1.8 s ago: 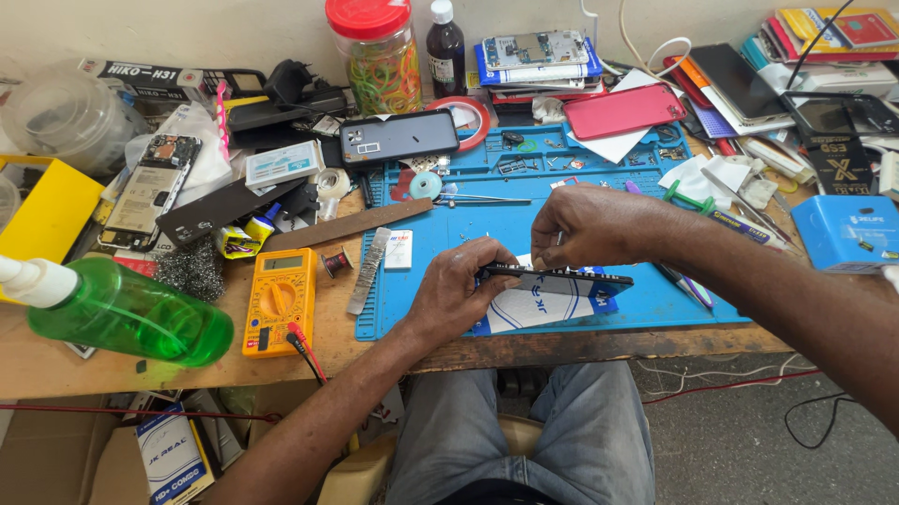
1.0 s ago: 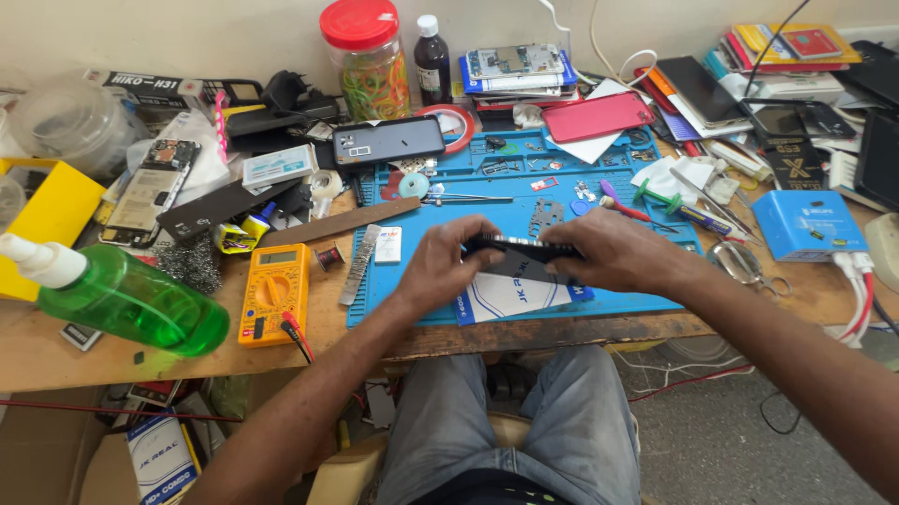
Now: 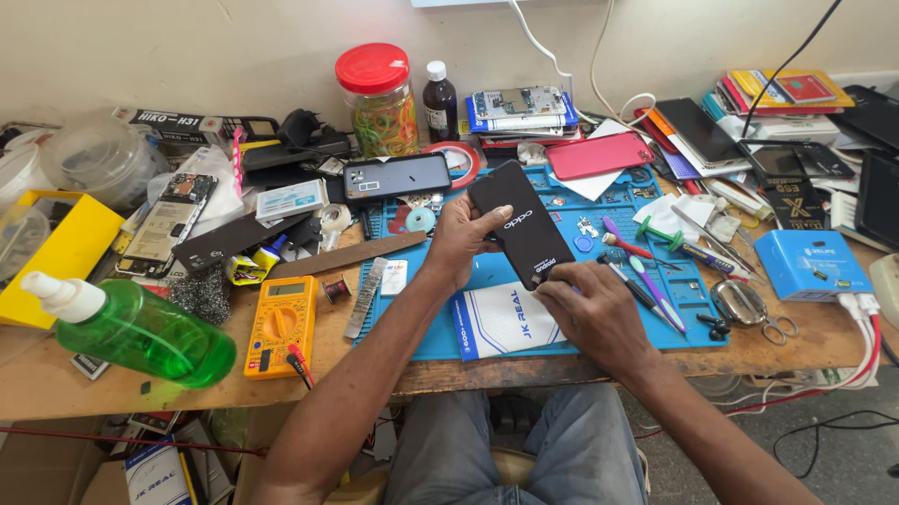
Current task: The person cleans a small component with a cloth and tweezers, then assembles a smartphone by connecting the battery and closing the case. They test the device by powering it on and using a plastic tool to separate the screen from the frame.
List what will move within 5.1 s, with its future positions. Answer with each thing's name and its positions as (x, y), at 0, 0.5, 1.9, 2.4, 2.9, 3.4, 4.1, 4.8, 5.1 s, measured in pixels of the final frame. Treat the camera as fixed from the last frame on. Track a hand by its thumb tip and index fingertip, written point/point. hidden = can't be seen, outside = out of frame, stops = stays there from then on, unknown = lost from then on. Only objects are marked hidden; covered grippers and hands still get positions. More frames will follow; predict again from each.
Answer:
black Oppo smartphone: (521, 224) (515, 225) (545, 239) (544, 237) (535, 248) (535, 257) (534, 271) (537, 264) (535, 262)
left hand: (510, 208)/(506, 202) (501, 205)/(504, 198) (542, 249)/(544, 229) (541, 244)/(544, 228) (537, 225)/(537, 214) stops
right hand: (540, 298)/(544, 287) (568, 278)/(567, 265) (552, 245)/(561, 225) (548, 246)/(556, 224) (549, 240)/(553, 212) (546, 239)/(546, 224) (545, 236)/(542, 226) (549, 234)/(546, 220) (547, 236)/(546, 219)

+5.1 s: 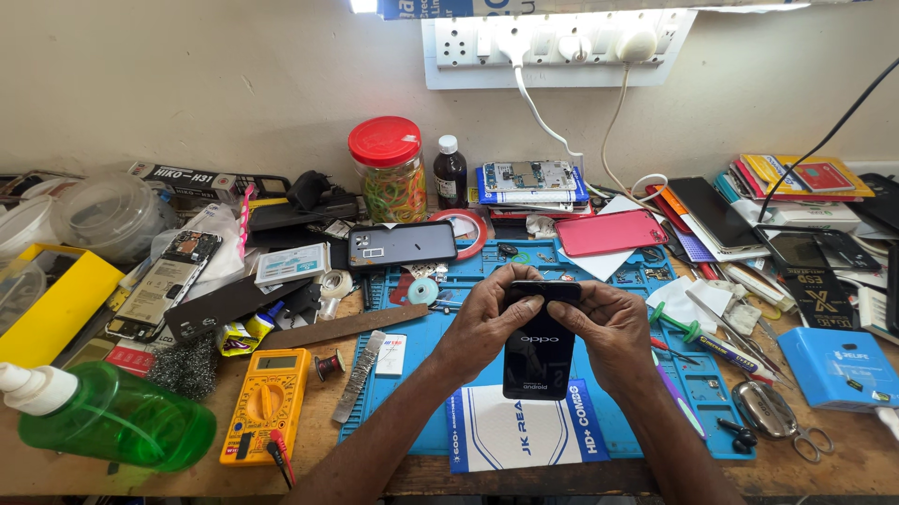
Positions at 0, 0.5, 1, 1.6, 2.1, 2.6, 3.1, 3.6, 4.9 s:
black Oppo smartphone: (541, 339) (527, 315) (521, 305) (496, 255) (510, 269) (504, 263) (511, 271) (506, 270) (478, 233)
blue and white JK Real box: (525, 426) (525, 426) (525, 426) (525, 426) (525, 426) (525, 426) (525, 426) (525, 426) (522, 403)
left hand: (537, 300)/(543, 291) (516, 269)/(523, 257) (478, 263)/(552, 264) (448, 214)/(525, 217) (465, 229)/(541, 224) (460, 227)/(533, 227) (469, 234)/(540, 235) (464, 236)/(530, 233) (432, 203)/(500, 201)
right hand: (555, 310)/(554, 292) (535, 315)/(531, 295) (529, 310)/(524, 294) (514, 326)/(511, 304) (512, 326)/(510, 317) (531, 309)/(535, 286) unknown

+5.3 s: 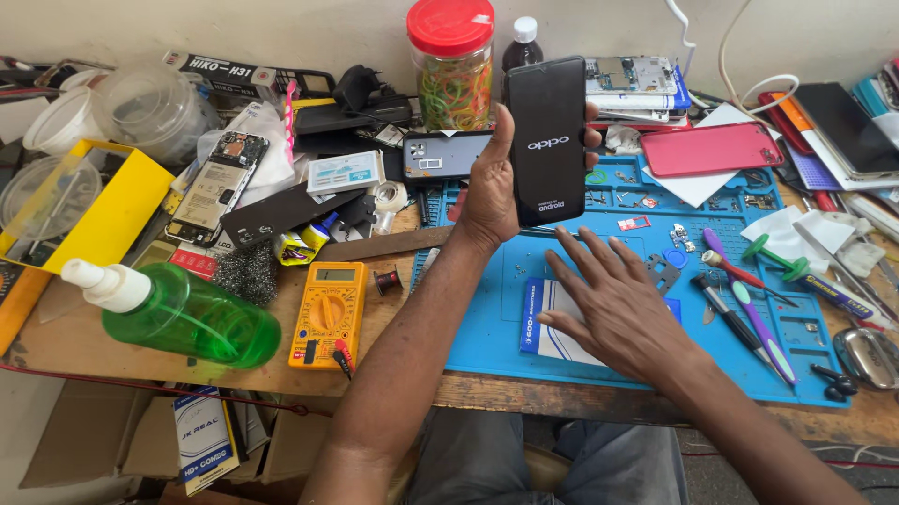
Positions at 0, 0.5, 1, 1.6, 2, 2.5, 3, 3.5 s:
black Oppo smartphone: (546, 143) (552, 145) (558, 158) (583, 216) (550, 198) (556, 199) (554, 199) (575, 206)
left hand: (495, 106)/(578, 108) (501, 108)/(581, 109) (508, 118)/(588, 116) (541, 171)/(614, 172) (507, 156)/(579, 157) (512, 157)/(590, 171) (512, 158)/(584, 163) (534, 161)/(608, 168)
right hand: (545, 318)/(552, 258) (544, 322)/(548, 263) (634, 190)/(642, 180) (698, 163)/(664, 153) outside (703, 203)/(689, 176) (697, 199)/(684, 187) (728, 162)/(728, 138)

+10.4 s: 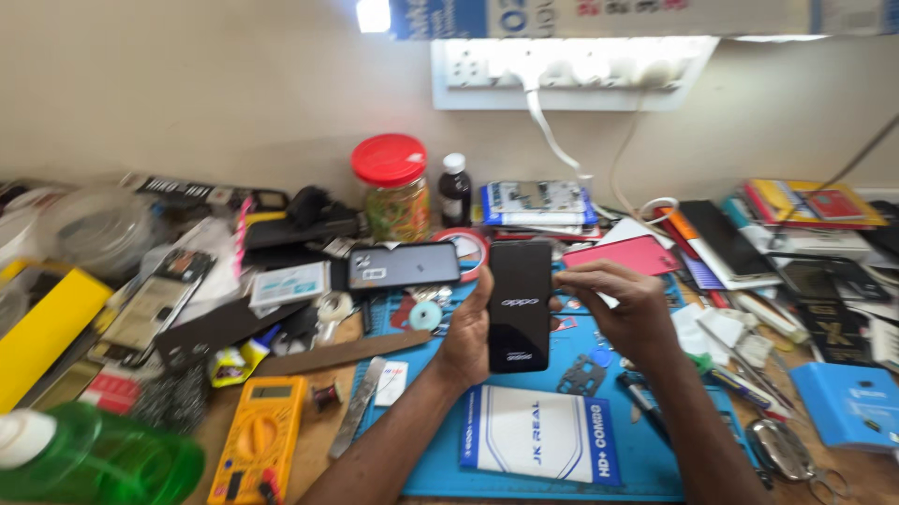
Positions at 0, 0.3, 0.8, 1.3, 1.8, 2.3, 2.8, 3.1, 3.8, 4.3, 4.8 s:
black Oppo smartphone: (520, 306) (518, 307) (514, 306) (515, 306) (516, 307) (515, 305) (521, 306) (519, 307) (536, 336) (538, 338) (522, 315)
left hand: (479, 270)/(544, 274) (478, 270)/(540, 275) (474, 270)/(536, 272) (475, 271)/(535, 274) (476, 270)/(536, 273) (475, 270)/(534, 272) (479, 270)/(542, 275) (478, 270)/(543, 276) (501, 287)/(568, 298) (501, 289)/(570, 300) (486, 275)/(557, 292)
right hand: (572, 291)/(562, 274) (559, 293)/(557, 276) (560, 294)/(555, 276) (561, 296)/(554, 276) (561, 296)/(555, 276) (565, 294)/(555, 276) (566, 290)/(562, 275) (561, 294)/(560, 277) (577, 272)/(558, 269) (632, 256)/(609, 242) (696, 369)/(691, 347)

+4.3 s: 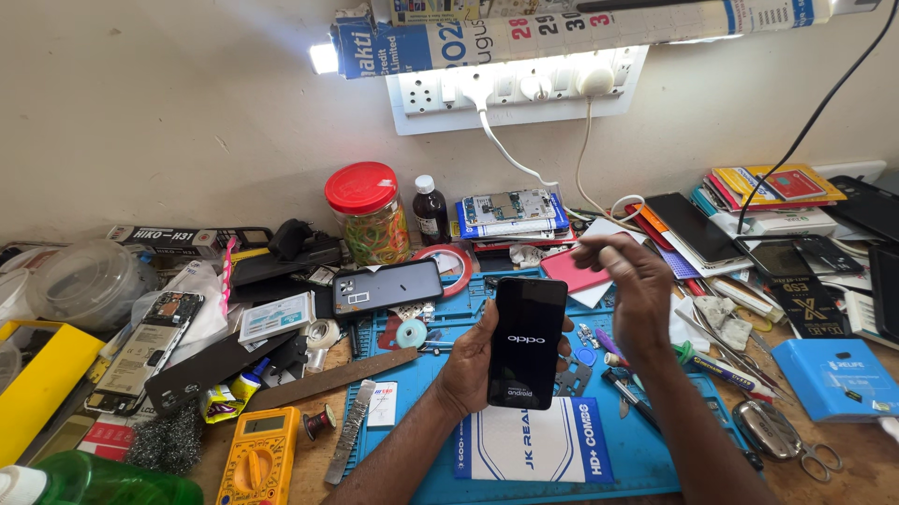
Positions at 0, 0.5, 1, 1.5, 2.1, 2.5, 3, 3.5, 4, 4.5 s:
black Oppo smartphone: (527, 342) (508, 321) (510, 331) (497, 319) (511, 343) (530, 360) (543, 369) (532, 362) (539, 365) (510, 350)
purple toothbrush: hidden (641, 394) (641, 394) (641, 394) (611, 362) (654, 386) (594, 358) (545, 351) (583, 343) (670, 339)
left hand: (485, 298)/(554, 302) (468, 286)/(540, 295) (471, 296)/(537, 300) (458, 287)/(519, 284) (467, 307)/(539, 307) (490, 323)/(559, 330) (501, 328)/(561, 321) (497, 333)/(535, 307) (499, 327)/(561, 317) (464, 320)/(537, 315)
right hand: (607, 253)/(584, 242) (684, 356)/(677, 335) (775, 363)/(770, 341) (780, 345)/(769, 326) (634, 382)/(632, 360) (653, 376)/(633, 342) (601, 362)/(577, 308) (561, 357)/(550, 313) (591, 350)/(578, 304) (665, 351)/(657, 321)

